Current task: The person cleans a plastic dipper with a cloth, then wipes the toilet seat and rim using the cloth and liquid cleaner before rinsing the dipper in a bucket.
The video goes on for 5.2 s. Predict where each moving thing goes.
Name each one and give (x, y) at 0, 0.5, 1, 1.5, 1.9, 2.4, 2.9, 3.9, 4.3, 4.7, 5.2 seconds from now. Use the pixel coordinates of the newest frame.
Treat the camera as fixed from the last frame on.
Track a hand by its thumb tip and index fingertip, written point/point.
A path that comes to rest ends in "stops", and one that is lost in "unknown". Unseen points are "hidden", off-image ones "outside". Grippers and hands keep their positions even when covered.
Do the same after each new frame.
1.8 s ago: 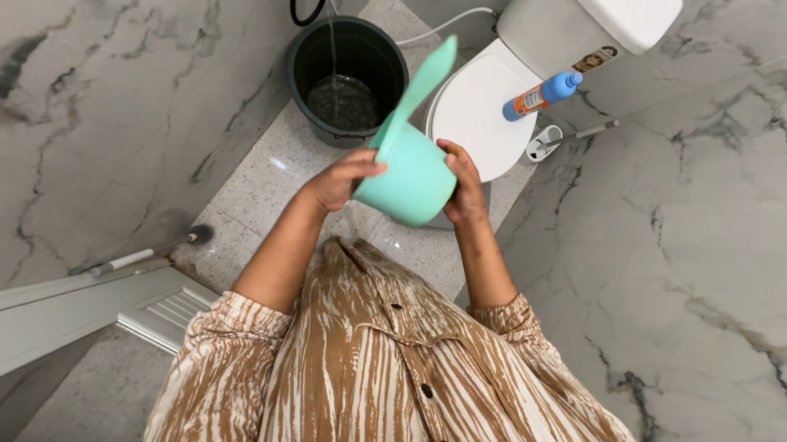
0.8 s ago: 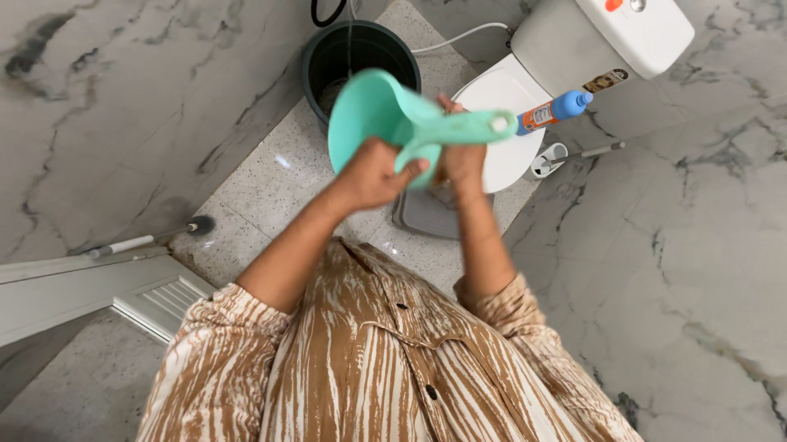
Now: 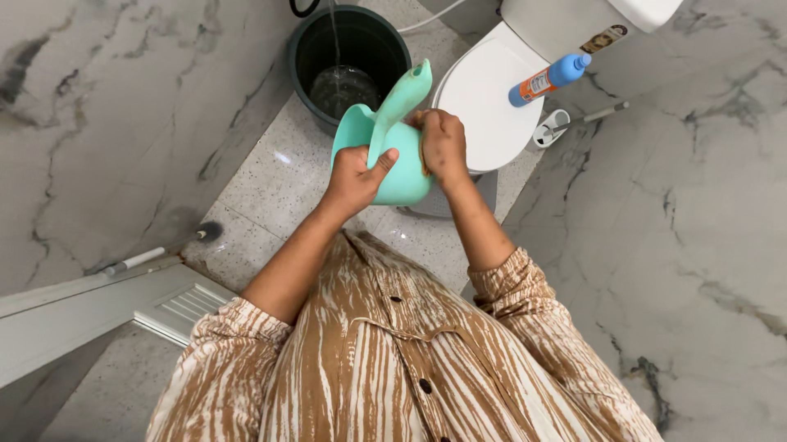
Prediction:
mint green plastic dipper: (387, 160) (392, 162) (367, 160) (371, 140) (362, 122) (357, 134) (346, 129) (359, 142) (354, 145) (354, 143) (353, 133)
small orange cloth: (424, 157) (428, 141) (439, 136) (452, 130) (463, 124) (393, 151) (386, 139) (391, 116) (399, 129) (416, 105) (416, 141)
left hand: (395, 154)/(392, 171) (390, 156)/(391, 161) (347, 134)/(359, 132) (338, 115)/(351, 111) (311, 109)/(336, 94) (313, 122)/(330, 109) (303, 120)/(317, 103) (323, 125)/(339, 111) (323, 127)/(337, 116) (321, 129)/(335, 112) (320, 126)/(331, 114)
right hand: (429, 109)/(411, 119) (428, 114)/(405, 125) (417, 166)/(406, 133) (444, 138)/(421, 147) (463, 117)/(454, 108) (394, 158)/(381, 154) (396, 165)/(378, 155) (406, 141)/(387, 122) (397, 147)/(387, 135) (416, 119)/(411, 97) (419, 139)/(413, 146)

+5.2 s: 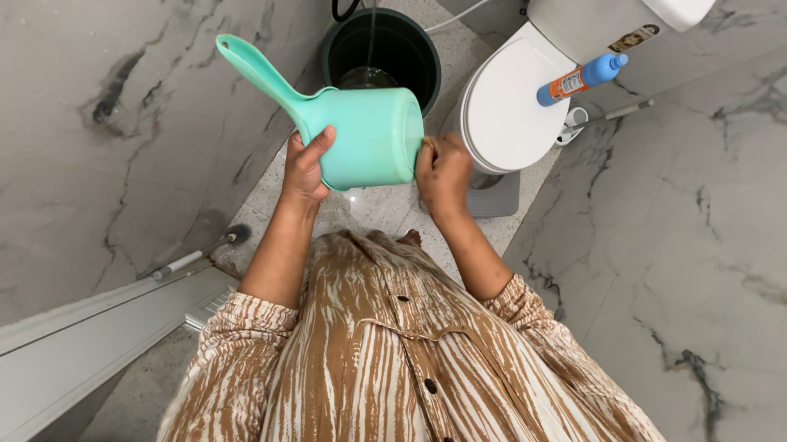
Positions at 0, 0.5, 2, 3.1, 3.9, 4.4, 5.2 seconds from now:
mint green plastic dipper: (362, 136) (358, 126) (365, 144) (364, 143) (346, 152) (358, 157) (364, 160)
small orange cloth: (425, 144) (419, 160) (432, 149) (416, 179) (394, 178) (421, 142) (422, 128)
left hand: (329, 130)/(340, 117) (319, 117)/(327, 105) (323, 128)/(340, 119) (329, 124)/(339, 124) (298, 132)/(315, 128) (315, 137)/(330, 136) (325, 137)/(341, 136)
right hand: (428, 142)/(423, 149) (415, 159)/(411, 147) (438, 158)/(430, 147) (415, 174)/(406, 166) (399, 187)/(389, 180) (420, 151)/(421, 150) (418, 135)/(419, 127)

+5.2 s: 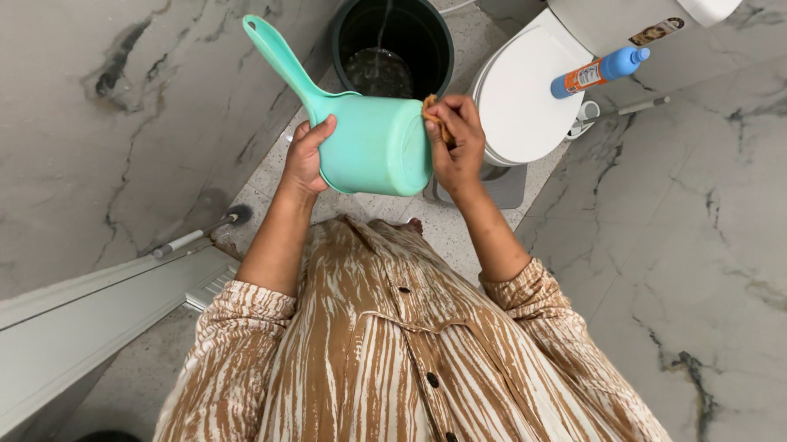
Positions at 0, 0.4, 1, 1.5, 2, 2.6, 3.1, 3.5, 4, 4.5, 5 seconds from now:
mint green plastic dipper: (370, 144) (368, 142) (373, 135) (389, 172) (410, 169) (395, 152) (328, 140) (309, 104) (282, 98) (215, 85) (225, 76)
small orange cloth: (432, 112) (403, 148) hidden hidden (446, 159) (449, 191) (476, 155) (493, 125) (474, 119) stops
left hand: (330, 119)/(347, 118) (325, 115)/(345, 115) (345, 107)/(362, 111) (376, 133)/(380, 143) (409, 154)/(401, 164) (370, 124)/(374, 132) (320, 127)/(320, 131) (309, 107)/(306, 113) (282, 98)/(281, 102) (222, 93)/(220, 96) (231, 76)/(228, 82)
right hand: (427, 119)/(428, 110) (397, 157)/(391, 157) (394, 147)/(385, 130) (407, 117)/(403, 117) (429, 123)/(417, 126) (438, 173)/(422, 171) (486, 158)/(481, 162) (506, 137)/(505, 143) (451, 112)/(461, 108) (415, 116)/(423, 108) (394, 90)/(398, 80)

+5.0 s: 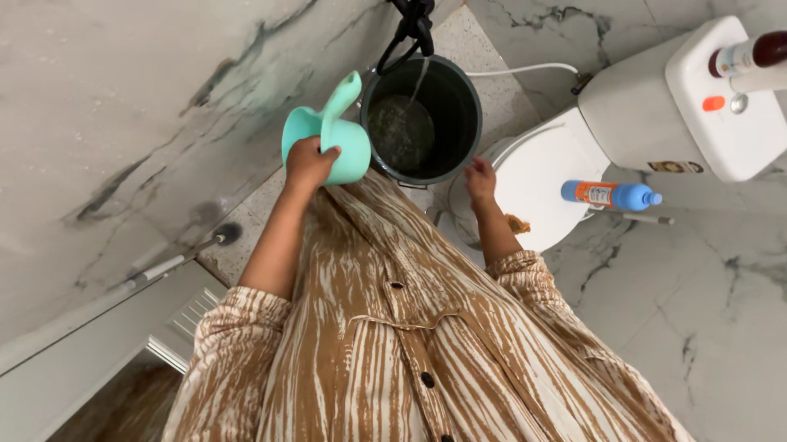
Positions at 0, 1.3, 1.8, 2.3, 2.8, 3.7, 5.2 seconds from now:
mint green plastic dipper: (332, 146) (407, 178) (426, 147) (418, 135) (448, 139) (419, 155) (443, 134)
left hand: (339, 149)/(331, 151) (410, 137)/(401, 136) (409, 166)/(399, 164) (401, 148)/(409, 156) (423, 161)/(421, 151) (377, 156)/(394, 149) (428, 150)/(421, 164)
right hand: (467, 168)/(472, 159) (413, 145)/(421, 131) (382, 144)/(385, 142) (424, 172)/(418, 155) (432, 139)/(430, 114) (433, 112)/(425, 113) (463, 128)/(459, 118)

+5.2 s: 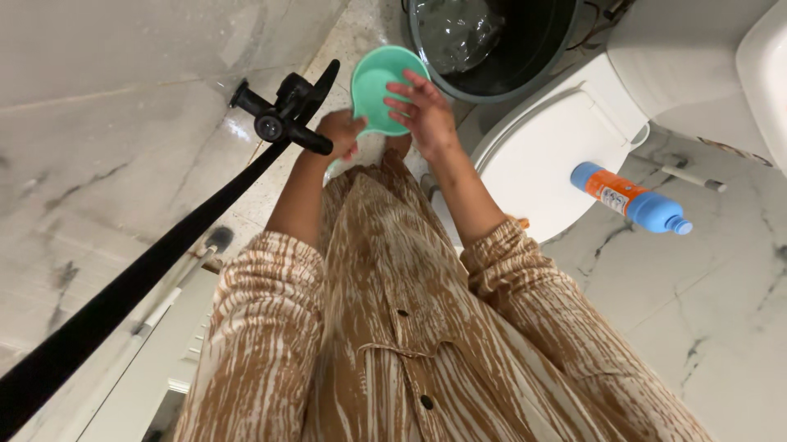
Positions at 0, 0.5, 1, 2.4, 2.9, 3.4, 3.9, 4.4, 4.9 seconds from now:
mint green plastic dipper: (387, 91) (390, 148) (354, 135) (367, 145) (315, 131) (332, 122) (357, 121) (369, 151) (345, 177)
left hand: (365, 116)/(361, 131) (363, 145)/(348, 170) (330, 155)/(315, 167) (336, 119)/(343, 86) (283, 137)/(271, 112) (294, 129)/(313, 120) (304, 94)/(303, 86) (340, 143)/(333, 103) (326, 156)/(324, 150)
right hand: (410, 88)/(407, 70) (383, 121)/(373, 100) (373, 106)/(372, 93) (348, 108)/(347, 96) (346, 128)/(362, 125) (365, 103)/(379, 110) (383, 122)/(391, 114) (395, 149)/(407, 151) (364, 154)/(367, 153)

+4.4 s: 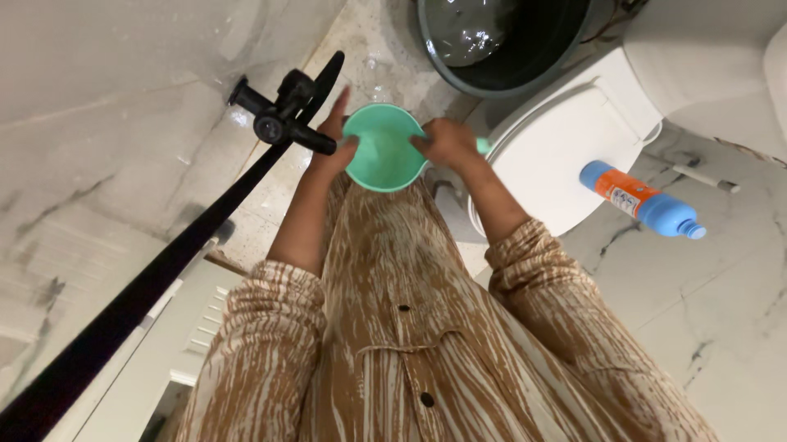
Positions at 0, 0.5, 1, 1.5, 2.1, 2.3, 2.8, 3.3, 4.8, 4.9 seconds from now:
mint green plastic dipper: (384, 147) (356, 175) (364, 129) (381, 135) (327, 175) (340, 154) (400, 181) (494, 82) (386, 113) (386, 113)
dark green bucket: (503, 27) (503, 27) (503, 27) (503, 27) (503, 27) (503, 27) (503, 27) (503, 27) (460, 109) (464, 118)
left hand: (354, 138)/(348, 96) (338, 151)/(337, 144) (347, 156)/(339, 150) (344, 137)/(348, 130) (309, 180)/(332, 177) (301, 176)/(322, 171) (361, 151)/(362, 157) (372, 156)/(365, 152) (336, 171)/(326, 172) (336, 177)/(329, 175)
right hand: (412, 146)/(423, 148) (378, 150)/(381, 148) (383, 165)/(393, 127) (410, 188)/(419, 170) (335, 143)/(329, 141) (381, 165)/(369, 155) (439, 224)/(437, 219) (481, 115)/(482, 111) (354, 223)/(356, 179) (353, 232)/(354, 187)

